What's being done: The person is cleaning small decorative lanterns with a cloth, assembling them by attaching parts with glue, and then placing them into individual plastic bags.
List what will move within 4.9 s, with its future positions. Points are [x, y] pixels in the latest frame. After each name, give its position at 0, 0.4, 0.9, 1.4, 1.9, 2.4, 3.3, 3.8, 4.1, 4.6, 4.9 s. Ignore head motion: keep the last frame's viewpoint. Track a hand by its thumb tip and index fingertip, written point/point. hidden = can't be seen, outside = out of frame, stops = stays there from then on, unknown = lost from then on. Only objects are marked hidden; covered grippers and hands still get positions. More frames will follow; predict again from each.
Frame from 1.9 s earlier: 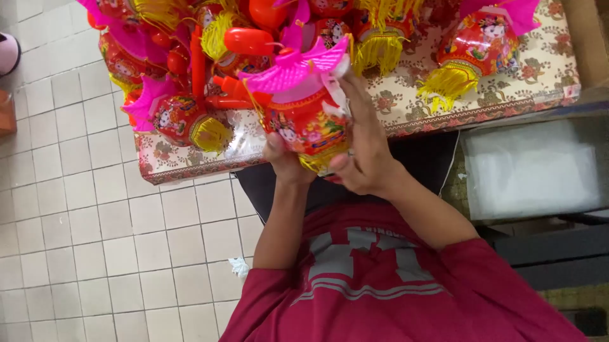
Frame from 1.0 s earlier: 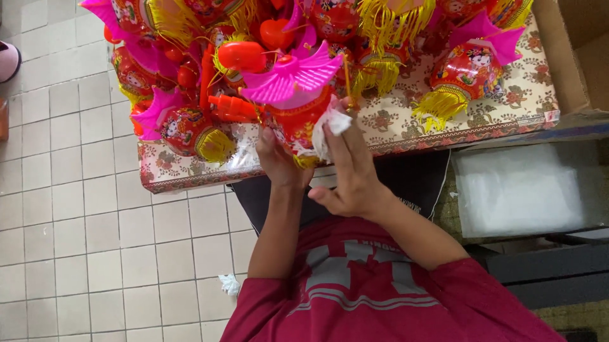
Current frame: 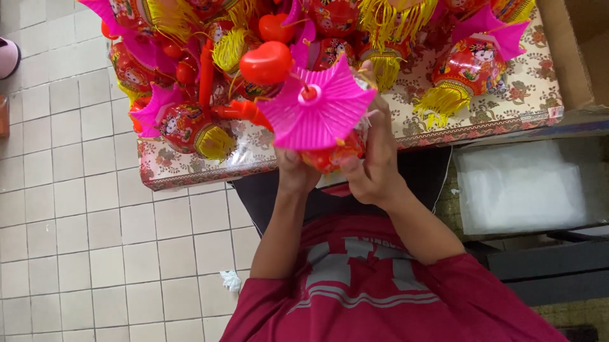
red lantern with pink roof and handle: [322, 128] [311, 121] [317, 118] [316, 118] [316, 120] [306, 123] [296, 128] [294, 126] [295, 127] [317, 123] [328, 139]
crumpled white cloth: [365, 119] [350, 127] [347, 126] [346, 129] [350, 120] [353, 113] [344, 122] [318, 146] [328, 143] [373, 148] [450, 131]
left hand: [281, 139]/[297, 100] [269, 131]/[300, 108] [302, 163]/[301, 111] [299, 151]/[293, 111] [304, 157]/[287, 120] [289, 158]/[276, 118] [287, 155]/[268, 115] [282, 146]/[270, 115] [281, 141]/[272, 116] [274, 150]/[272, 125] [294, 178]/[285, 143]
right hand: [348, 159]/[352, 88] [345, 175]/[355, 99] [344, 161]/[353, 110] [339, 164]/[343, 108] [335, 172]/[354, 104] [343, 189]/[349, 98] [331, 203]/[341, 119] [305, 215]/[325, 129] [311, 203]/[344, 119] [373, 131]/[375, 124] [445, 120]/[443, 117]

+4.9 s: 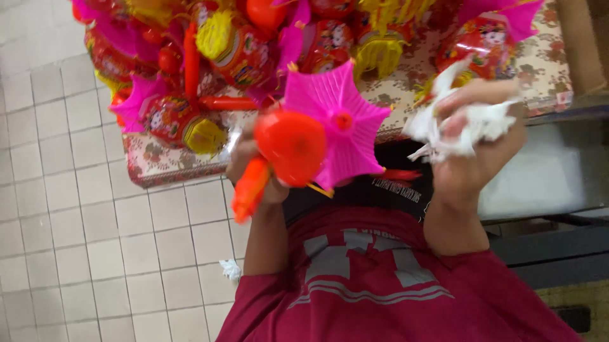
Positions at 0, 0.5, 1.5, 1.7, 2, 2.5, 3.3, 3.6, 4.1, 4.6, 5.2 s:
red lantern with pink roof and handle: [324, 133] [337, 142] [297, 117] [300, 123] [314, 132] [331, 151] [322, 161] [315, 157] [316, 155] [306, 169] [276, 98]
crumpled white cloth: [457, 123] [456, 122] [360, 147] [415, 136] [370, 120] [419, 118] [387, 153] [378, 156] [378, 146] [364, 169] [370, 92]
left hand: [288, 177]/[277, 138] [303, 179]/[291, 148] [259, 151]/[259, 135] [254, 149]/[206, 129] [263, 151]/[267, 132] [287, 176]/[295, 140] [305, 190]/[318, 148] [291, 183]/[303, 144] [294, 186]/[307, 142] [258, 141]/[271, 132] [224, 114]/[226, 94]
right hand: [452, 113]/[448, 108] [436, 107]/[473, 84] [352, 147]/[337, 129] [405, 130]/[418, 106] [388, 101]/[356, 106] [413, 91]/[426, 91] [408, 116]/[381, 145] [398, 125]/[368, 142] [377, 108]/[365, 130] [357, 120]/[348, 141] [360, 84]/[364, 73]

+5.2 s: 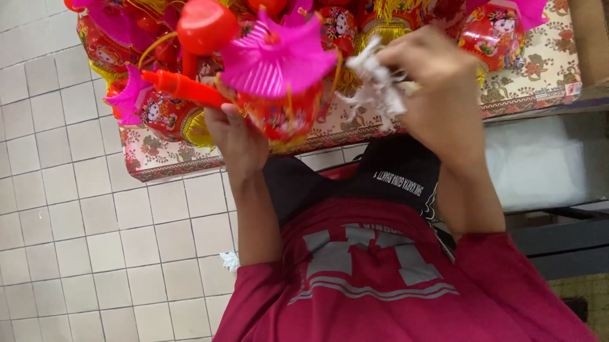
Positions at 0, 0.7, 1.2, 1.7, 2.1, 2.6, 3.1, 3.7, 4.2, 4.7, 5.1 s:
red lantern with pink roof and handle: [279, 90] [320, 81] [399, 78] [599, 159] outside outside outside [595, 147] outside outside outside
crumpled white cloth: [377, 84] hidden hidden [360, 104] stops
clear plastic bag: [538, 166] [538, 166] [538, 166] [538, 166] [551, 183] [565, 200] [576, 214] outside [568, 161] outside outside
left hand: [225, 106]/[227, 86] [265, 112]/[272, 82] [353, 119]/[333, 71] [583, 166]/[582, 138] outside outside outside [549, 134]/[581, 118] [514, 44]/[497, 14] [572, 99]/[608, 72] outside
right hand: [367, 75]/[371, 63] [333, 138]/[360, 44] [425, 132]/[466, 50] [576, 197]/outside outside [566, 189]/[562, 191] [603, 208]/[595, 200] outside outside outside outside

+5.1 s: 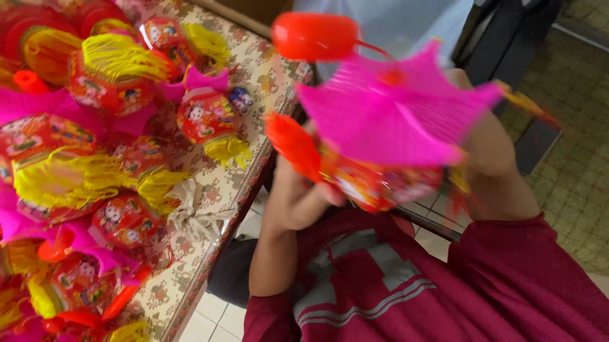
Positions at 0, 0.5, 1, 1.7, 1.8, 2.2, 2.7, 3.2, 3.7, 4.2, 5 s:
red lantern with pink roof and handle: [381, 152] [334, 237] [324, 196] [313, 146] [300, 143] [307, 131] [247, 188] [333, 215] [320, 210] [313, 192] [341, 171]
clear plastic bag: [400, 33] [350, 71] [335, 62] [376, 55] [370, 61] [428, 68] [375, 129] [407, 218] [337, 157] [327, 180] [326, 110]
left hand: [335, 195]/[347, 159] [286, 251]/[300, 201] [295, 174]/[282, 111] [257, 145]/[224, 95] [248, 146]/[209, 100] [293, 166]/[249, 113] [255, 221]/[255, 131] [309, 268]/[300, 171] [321, 237]/[307, 174] [318, 164]/[291, 183] [324, 149]/[310, 136]
right hand: [394, 95]/[386, 78] [383, 85]/[410, 102] [331, 133]/[321, 115] [353, 107]/[341, 102] [352, 120]/[343, 101] [355, 128]/[338, 115] [393, 116]/[370, 95] [361, 122]/[335, 115] [340, 106]/[342, 91] [331, 163]/[327, 153] [441, 96]/[437, 90]

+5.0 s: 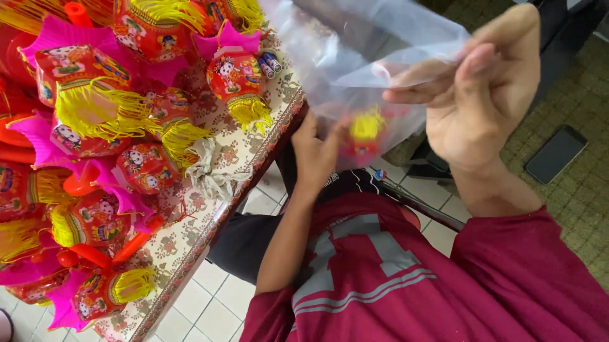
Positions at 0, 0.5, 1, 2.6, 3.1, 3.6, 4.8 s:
red lantern with pink roof and handle: [364, 138] [319, 157] [311, 142] outside [350, 11] outside hidden
clear plastic bag: [357, 76] [339, 83] [308, 88] outside [351, 1] outside hidden
red lantern with pink roof and yellow tassels: [235, 76] [235, 76] [235, 76] [235, 76] [235, 76] [235, 76] [214, 117]
left hand: [347, 121]/[335, 108] [270, 118]/[248, 126] [240, 120]/[183, 68] outside [347, 38]/[326, 34] outside [213, 156]/[188, 135]
right hand: [484, 50]/[478, 51] [400, 95]/[391, 72] [416, 38]/[432, 23] unknown

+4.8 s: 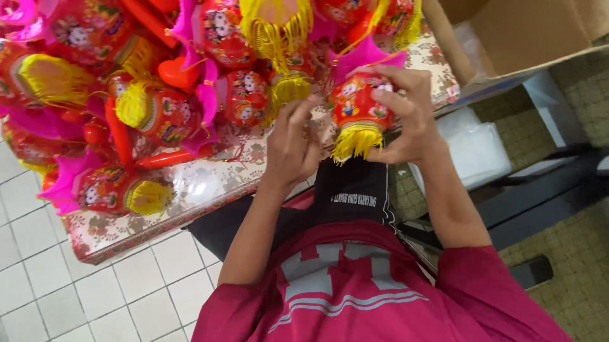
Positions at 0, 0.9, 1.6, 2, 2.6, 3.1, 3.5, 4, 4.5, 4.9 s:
red lantern with pink roof and yellow tassels: [362, 101] [339, 85] stops
red lantern with pink roof and handle: [274, 10] [274, 10] [264, 6] outside [192, 9] [198, 102] [212, 167] [198, 167] [189, 168] [183, 166]
left hand: [311, 129]/[314, 99] [337, 115]/[321, 84] [282, 4]/outside outside [171, 26]/outside [216, 140]/[148, 101] [226, 190]/[183, 168] [231, 183]/[213, 163] [280, 168]/[263, 148] [271, 166]/[262, 145]
right hand: [359, 153]/[372, 94] [351, 110]/[341, 88] [329, 61]/[328, 40] [332, 51]/[330, 29] outside [347, 90]/[355, 62] [349, 123]/[339, 102] [303, 132]/[301, 107] [289, 154]/[281, 140] [294, 157]/[285, 134]

